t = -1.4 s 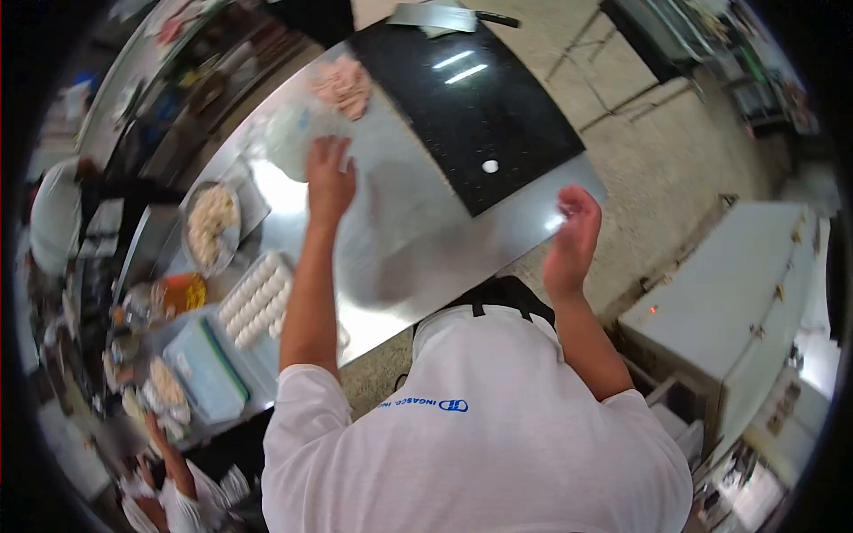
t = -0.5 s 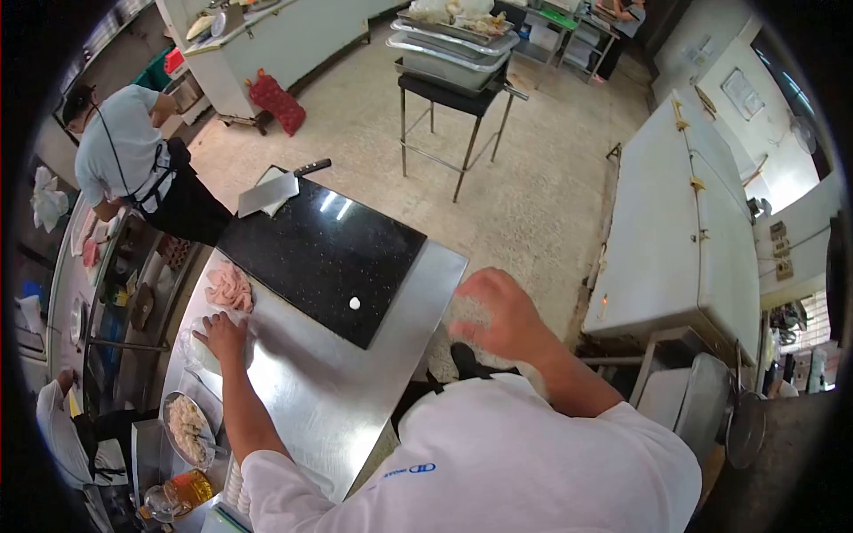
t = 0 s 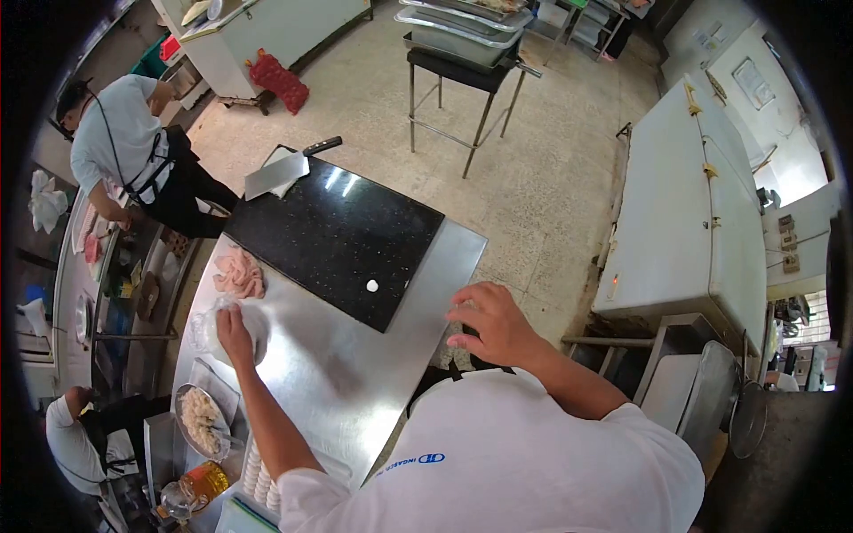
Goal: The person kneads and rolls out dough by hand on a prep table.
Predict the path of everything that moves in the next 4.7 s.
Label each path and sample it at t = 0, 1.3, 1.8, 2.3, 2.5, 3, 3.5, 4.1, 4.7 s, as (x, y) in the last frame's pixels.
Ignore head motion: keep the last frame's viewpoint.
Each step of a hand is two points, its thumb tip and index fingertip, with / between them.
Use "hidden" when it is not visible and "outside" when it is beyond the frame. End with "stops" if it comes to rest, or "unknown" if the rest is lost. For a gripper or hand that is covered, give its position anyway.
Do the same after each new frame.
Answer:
clear plastic bag of dough: (219, 333) (219, 333) (219, 333) (219, 333) (219, 333) (241, 349) (298, 350) (321, 378) (295, 402)
left hand: (238, 309)/(240, 313) (460, 349)/(441, 352) (391, 370)/(387, 380) (342, 397)/(342, 396) (194, 353)/(195, 354) (199, 352)/(207, 344) (348, 360)/(323, 364) (427, 385)/(410, 379) (346, 385)/(336, 367)
right hand: (450, 337)/(451, 317) (451, 305)/(451, 314) (356, 336)/(345, 313) (297, 333)/(299, 317) (311, 348)/(313, 303) (359, 354)/(357, 341) (414, 311)/(396, 338) (381, 355)/(379, 360) (385, 405)/(377, 399)

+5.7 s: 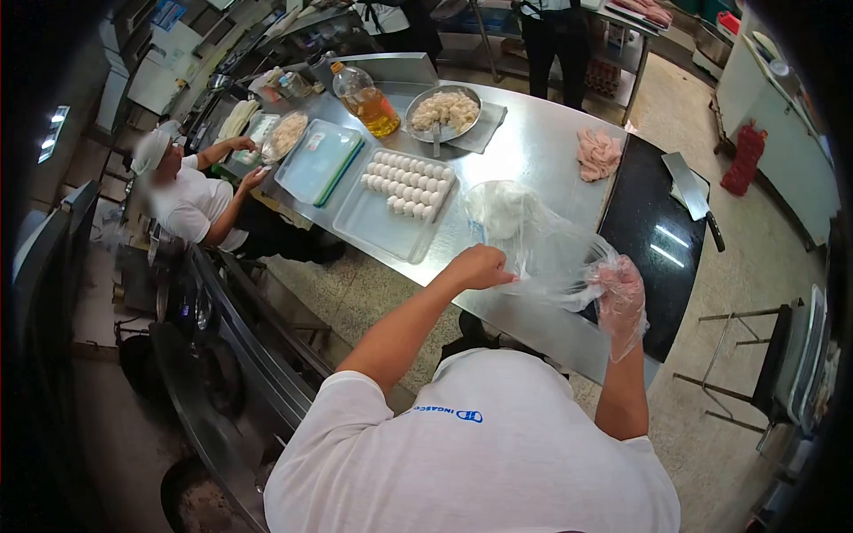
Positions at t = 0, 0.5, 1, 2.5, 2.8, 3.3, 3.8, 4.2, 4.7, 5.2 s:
clear plastic bag of dough: (520, 229) (522, 228) (498, 227) (461, 187) (463, 183) (465, 190) (466, 195) (462, 180) (481, 211) (511, 217)
left hand: (508, 279)/(493, 274) (471, 190)/(475, 171) (471, 219)/(459, 218) (387, 190)/(416, 212) (384, 209)/(402, 222) (353, 208)/(383, 225) (374, 227)/(390, 238) (381, 233)/(398, 242) (404, 229)/(409, 200) (479, 232)/(516, 211)
right hand: (603, 270)/(606, 267) (657, 264)/(663, 255) (553, 221)/(557, 217) (473, 233)/(485, 220) (472, 218)/(481, 209) (483, 206)/(497, 199) (478, 228)/(490, 218) (472, 209)/(479, 203) (494, 255)/(501, 223) (502, 244)/(511, 239)

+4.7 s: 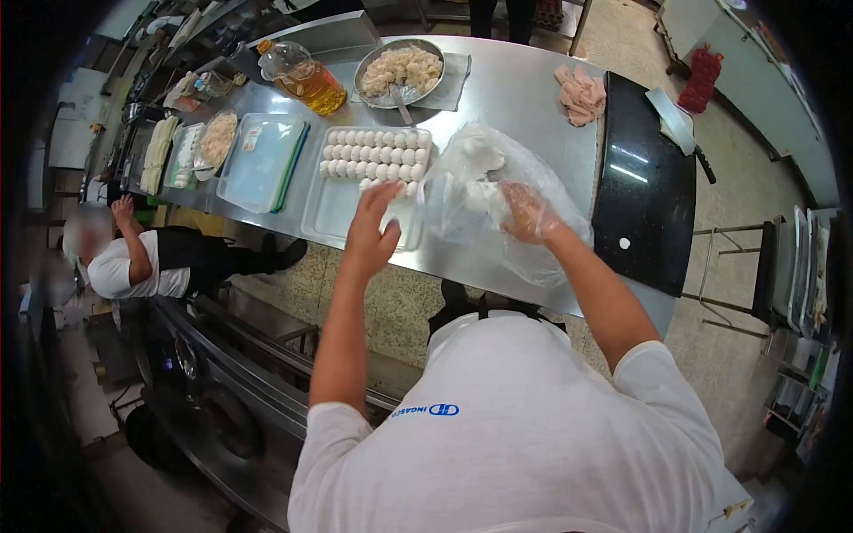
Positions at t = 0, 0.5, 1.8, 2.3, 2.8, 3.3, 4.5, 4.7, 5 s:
clear plastic bag of dough: (486, 180) (509, 179) (471, 216) (518, 214) (503, 212) (497, 101) stops
large piece of white dough: hidden hidden (625, 255) (511, 81) (522, 162) (517, 193) (539, 232) (526, 232) (538, 232)
left hand: (406, 223)/(405, 186) (478, 201)/(517, 171) (473, 211)/(455, 193) (488, 204)/(495, 176) (473, 214)/(490, 182) (484, 93)/(478, 87) (548, 202)/(535, 205) (528, 207)/(521, 200) (548, 242)/(548, 219)
right hand: (503, 223)/(502, 187) (504, 208)/(510, 200) (631, 272)/(635, 246) (530, 98)/(536, 72) (534, 173)/(541, 164) (503, 200)/(521, 187) (528, 196)/(529, 197) (514, 243)/(524, 222) (500, 235)/(502, 214)

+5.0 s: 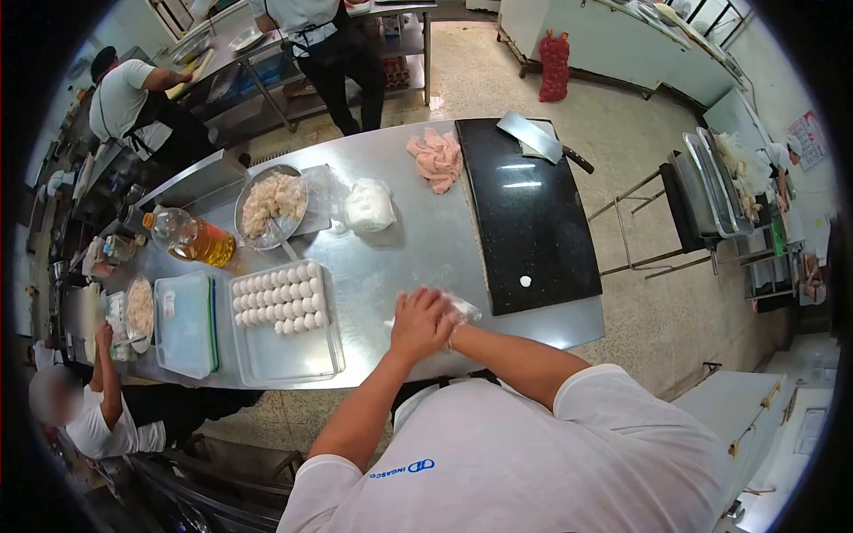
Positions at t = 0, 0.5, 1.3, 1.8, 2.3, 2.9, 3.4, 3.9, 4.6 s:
large piece of white dough: (440, 314) (428, 293) (437, 318) (453, 292) (436, 313) (407, 310) (414, 288) (424, 322) (412, 305)
left hand: (451, 321)/(444, 300) (442, 292)/(440, 276) (436, 319)/(430, 298) (457, 292)/(453, 272) (435, 284)/(438, 271) (444, 325)/(441, 306) (461, 293)/(459, 272) (439, 322)/(418, 316) (459, 303)/(452, 279)
right hand: (408, 331)/(403, 311) (407, 307)/(402, 290) (427, 323)/(430, 309) (434, 302)/(433, 290) (440, 276)/(448, 286) (401, 322)/(405, 308) (414, 299)/(414, 285) (422, 330)/(423, 315) (419, 298)/(420, 290)

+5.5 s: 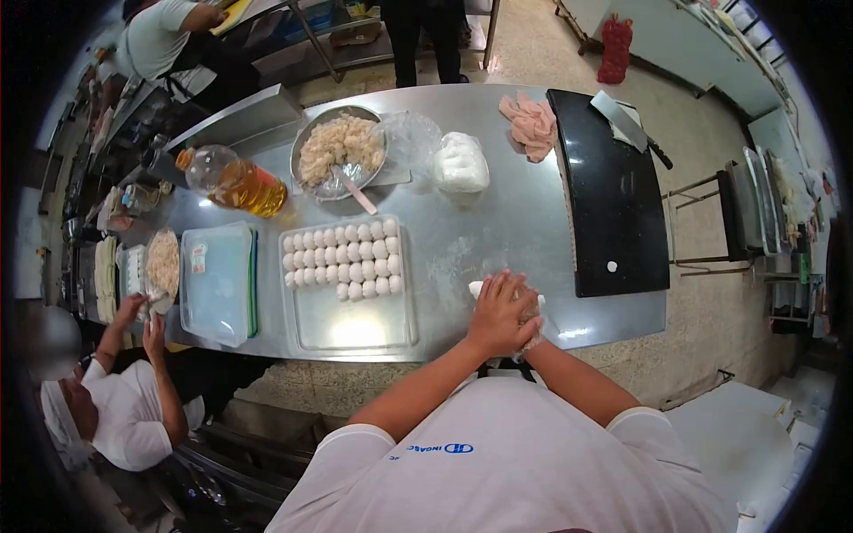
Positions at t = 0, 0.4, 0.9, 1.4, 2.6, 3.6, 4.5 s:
large piece of white dough: (500, 296) (502, 258) (529, 305) hidden (520, 281) (523, 276) (501, 286)
left hand: (533, 313)/(527, 289) (553, 269)/(550, 249) (541, 293)/(514, 286) (552, 299)/(540, 270) (531, 299)/(529, 278) (613, 282)/(615, 277) (488, 271)/(477, 255)
right hand: (487, 306)/(492, 286) (509, 260)/(506, 234) (521, 301)/(518, 288) (506, 291)/(501, 275) (482, 289)/(488, 268) (570, 395)/(578, 374) (470, 256)/(486, 248)

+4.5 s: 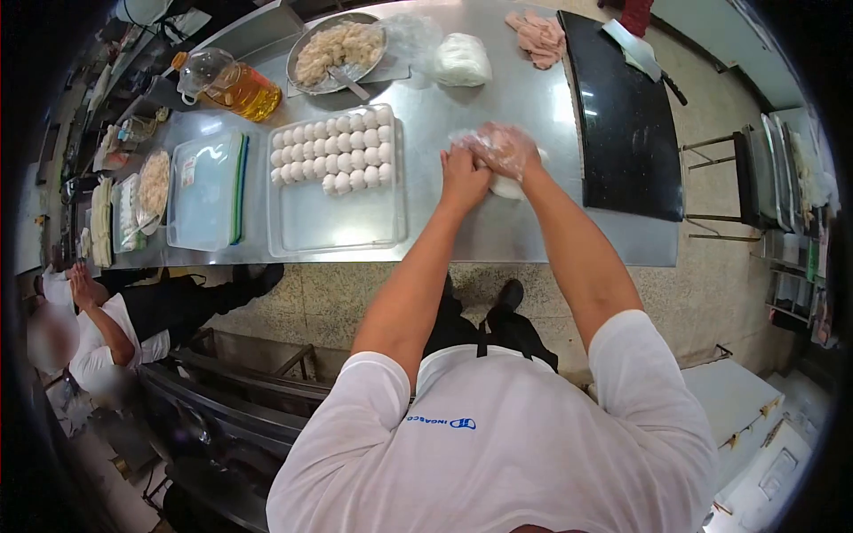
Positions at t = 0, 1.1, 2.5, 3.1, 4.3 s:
large piece of white dough: (501, 181) (518, 171) (516, 167) (506, 210) (519, 197)
left hand: (487, 164)/(476, 149) (542, 115)/(526, 114) (533, 163)/(528, 128) (509, 213)/(517, 195) (540, 200)/(536, 183)
right hand: (467, 143)/(486, 141) (491, 144)/(491, 130) (525, 138)/(533, 135) (482, 210)/(489, 188) (533, 203)/(545, 172)

